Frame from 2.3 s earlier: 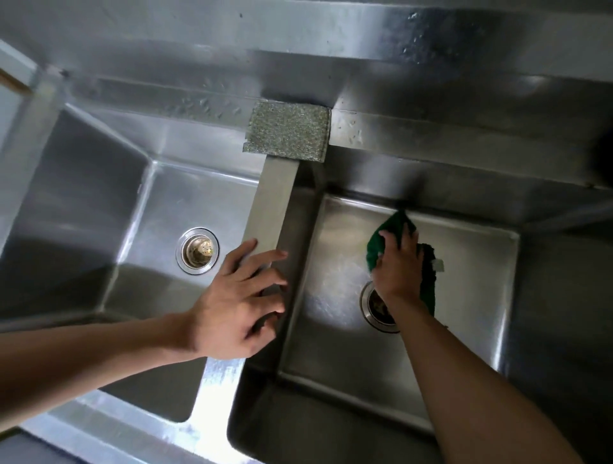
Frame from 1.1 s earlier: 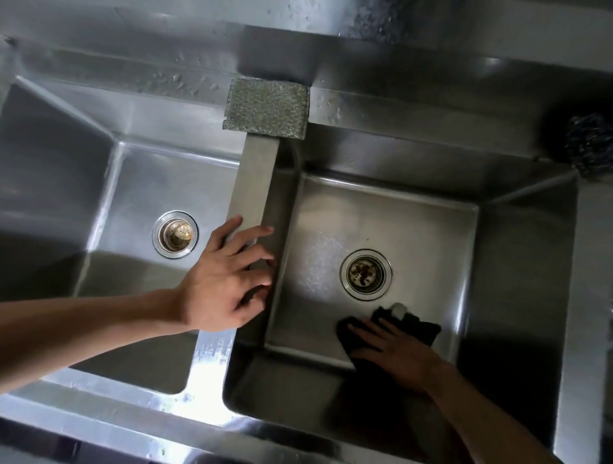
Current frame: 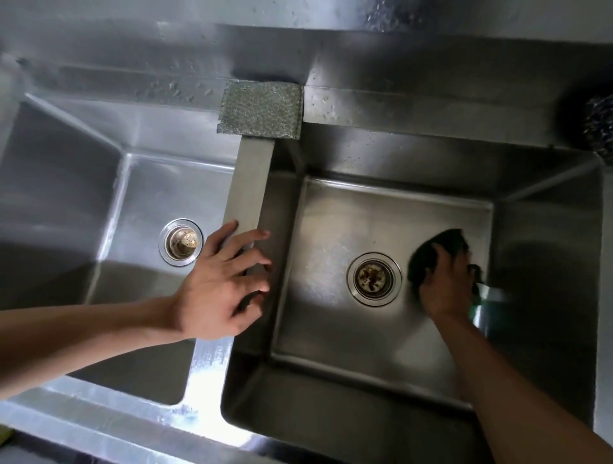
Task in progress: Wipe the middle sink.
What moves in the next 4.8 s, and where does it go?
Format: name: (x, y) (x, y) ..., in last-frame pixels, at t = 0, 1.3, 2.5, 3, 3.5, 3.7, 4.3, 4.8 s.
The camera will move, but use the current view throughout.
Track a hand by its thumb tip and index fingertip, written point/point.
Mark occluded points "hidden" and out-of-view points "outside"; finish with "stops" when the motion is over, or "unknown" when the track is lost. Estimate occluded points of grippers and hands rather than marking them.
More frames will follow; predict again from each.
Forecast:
dark green cloth: (441, 266) (432, 287) (291, 184) (286, 178) (279, 186) (284, 225) (281, 247) (274, 259)
left hand: (260, 293)/(262, 289) (258, 292)/(260, 289) (259, 297)/(262, 291) (258, 301)/(264, 293) (259, 300)/(263, 293) (259, 300)/(263, 294) (263, 301)/(264, 293) (261, 303)/(270, 274)
right hand: (432, 272)/(441, 245) (408, 301)/(423, 272) (286, 172)/(289, 165) (283, 171)/(287, 160) (276, 174)/(279, 157) (279, 203)/(281, 197) (273, 232)/(273, 226) (261, 264)/(264, 243)

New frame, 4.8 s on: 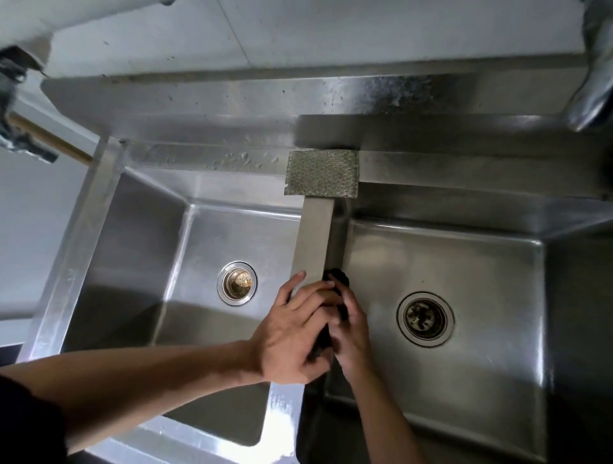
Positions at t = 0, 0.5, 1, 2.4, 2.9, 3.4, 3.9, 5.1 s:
dark green cloth: (334, 304) (331, 321) (329, 330) (359, 422) (362, 422) (366, 428) (357, 432) (430, 440)
left hand: (327, 347)/(334, 320) (320, 340)/(334, 288) (317, 341)/(336, 290) (313, 341)/(336, 300) (315, 340)/(336, 311) (317, 339)/(332, 322) stops
right hand: (323, 309)/(324, 288) (322, 315)/(325, 296) (320, 320)/(323, 302) (320, 424)/(320, 401) (322, 420)/(319, 401) (329, 437)/(325, 428) (321, 441)/(328, 444) (385, 442)/(391, 441)

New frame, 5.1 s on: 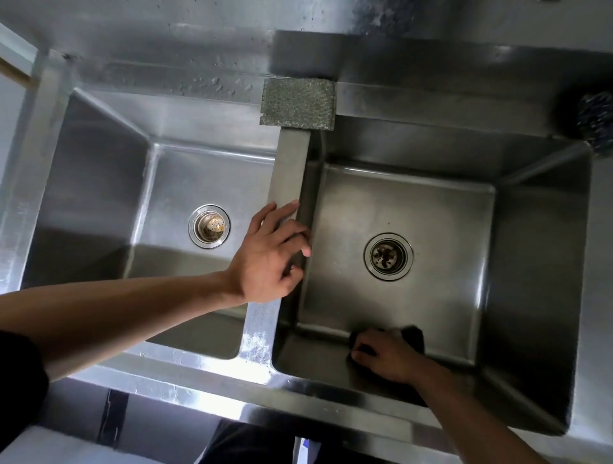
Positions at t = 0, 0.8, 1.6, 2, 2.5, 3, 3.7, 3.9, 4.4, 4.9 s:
dark green cloth: (386, 349) (387, 356) (423, 364) (431, 357) (466, 370) (470, 366) (470, 386) (471, 384) (480, 381) (520, 406)
left hand: (293, 264)/(304, 250) (294, 263)/(303, 252) (294, 262)/(302, 254) (295, 262)/(300, 255) (296, 263)/(300, 255) (296, 262)/(299, 256) (304, 268)/(304, 249) (391, 318)/(405, 297) (484, 397)/(474, 374) (539, 431)/(514, 387)
right hand: (349, 353)/(353, 354) (360, 363)/(363, 362) (386, 372)/(386, 368) (401, 366)/(400, 361) (428, 374)/(433, 380) (431, 371)/(438, 376) (443, 400)/(449, 406) (441, 401)/(441, 396) (578, 351)/(608, 309) (571, 332)/(600, 294)

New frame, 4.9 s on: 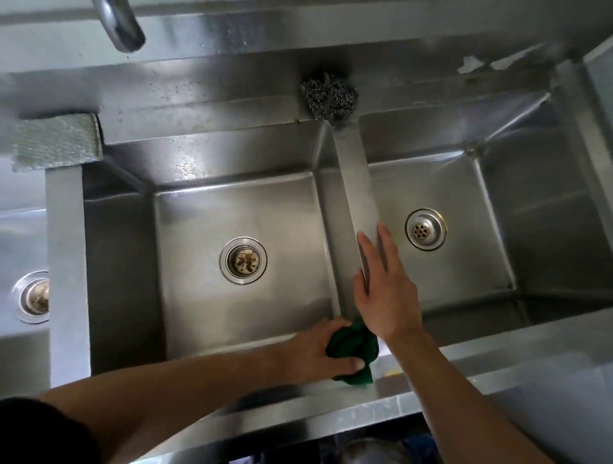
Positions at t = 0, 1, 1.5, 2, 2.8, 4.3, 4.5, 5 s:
dark green cloth: (352, 348) (347, 325) (346, 298) (351, 306) (342, 239) (324, 180) (306, 169) (223, 157)
left hand: (361, 364)/(352, 334) (352, 328)/(346, 318) (349, 298)/(333, 283) (353, 311)/(343, 290) (340, 245)/(333, 223) (325, 180)/(319, 163) (294, 185)/(310, 165) (202, 160)/(226, 155)

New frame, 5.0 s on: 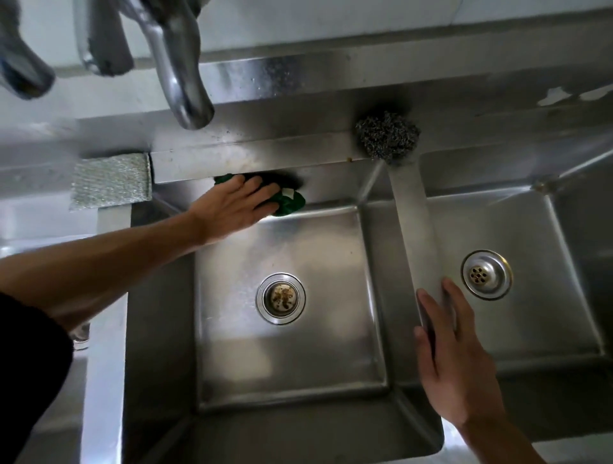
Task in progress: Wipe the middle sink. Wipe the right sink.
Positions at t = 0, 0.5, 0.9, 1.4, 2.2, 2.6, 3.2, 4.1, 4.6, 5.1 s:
dark green cloth: (268, 194) (317, 191) (307, 186) (338, 185) (265, 197) (235, 199) (330, 217) (504, 367) (538, 367) (569, 314)
left hand: (247, 197)/(271, 192) (323, 202)/(314, 187) (312, 184)/(304, 185) (336, 192)/(327, 186) (254, 208)/(255, 203) (240, 215)/(235, 203) (346, 225)/(332, 204) (450, 312)/(464, 302) (499, 338)/(487, 313) (452, 311)/(440, 295)
right hand: (415, 330)/(419, 292) (416, 330)/(420, 294) (416, 330)/(421, 294) (416, 330)/(421, 292) (415, 330)/(420, 293) (414, 331)/(418, 292) (416, 330)/(422, 292) (505, 362)/(545, 321) (518, 365)/(554, 313) (564, 328)/(581, 291)

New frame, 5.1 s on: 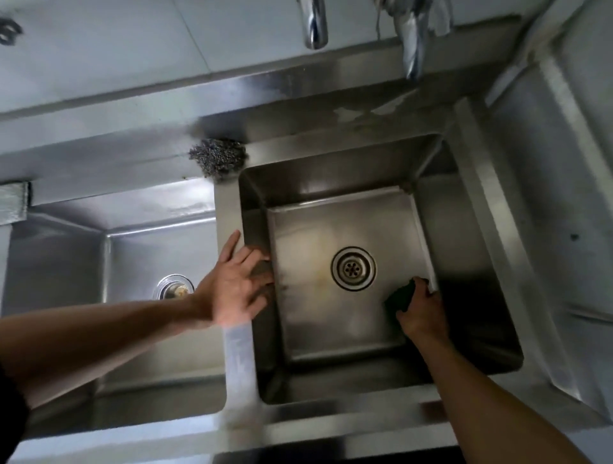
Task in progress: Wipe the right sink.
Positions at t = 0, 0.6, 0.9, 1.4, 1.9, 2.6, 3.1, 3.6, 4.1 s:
dark green cloth: (404, 300) (399, 274) (394, 289) (390, 284) (373, 238) (368, 213) (310, 230) (307, 308) (323, 295)
right hand: (397, 313)/(417, 280) (394, 272)/(405, 247) (382, 288)/(397, 259) (383, 288)/(386, 264) (368, 254)/(367, 230) (360, 232)/(364, 205) (312, 250)/(301, 223) (330, 330)/(299, 311) (331, 322)/(312, 294)

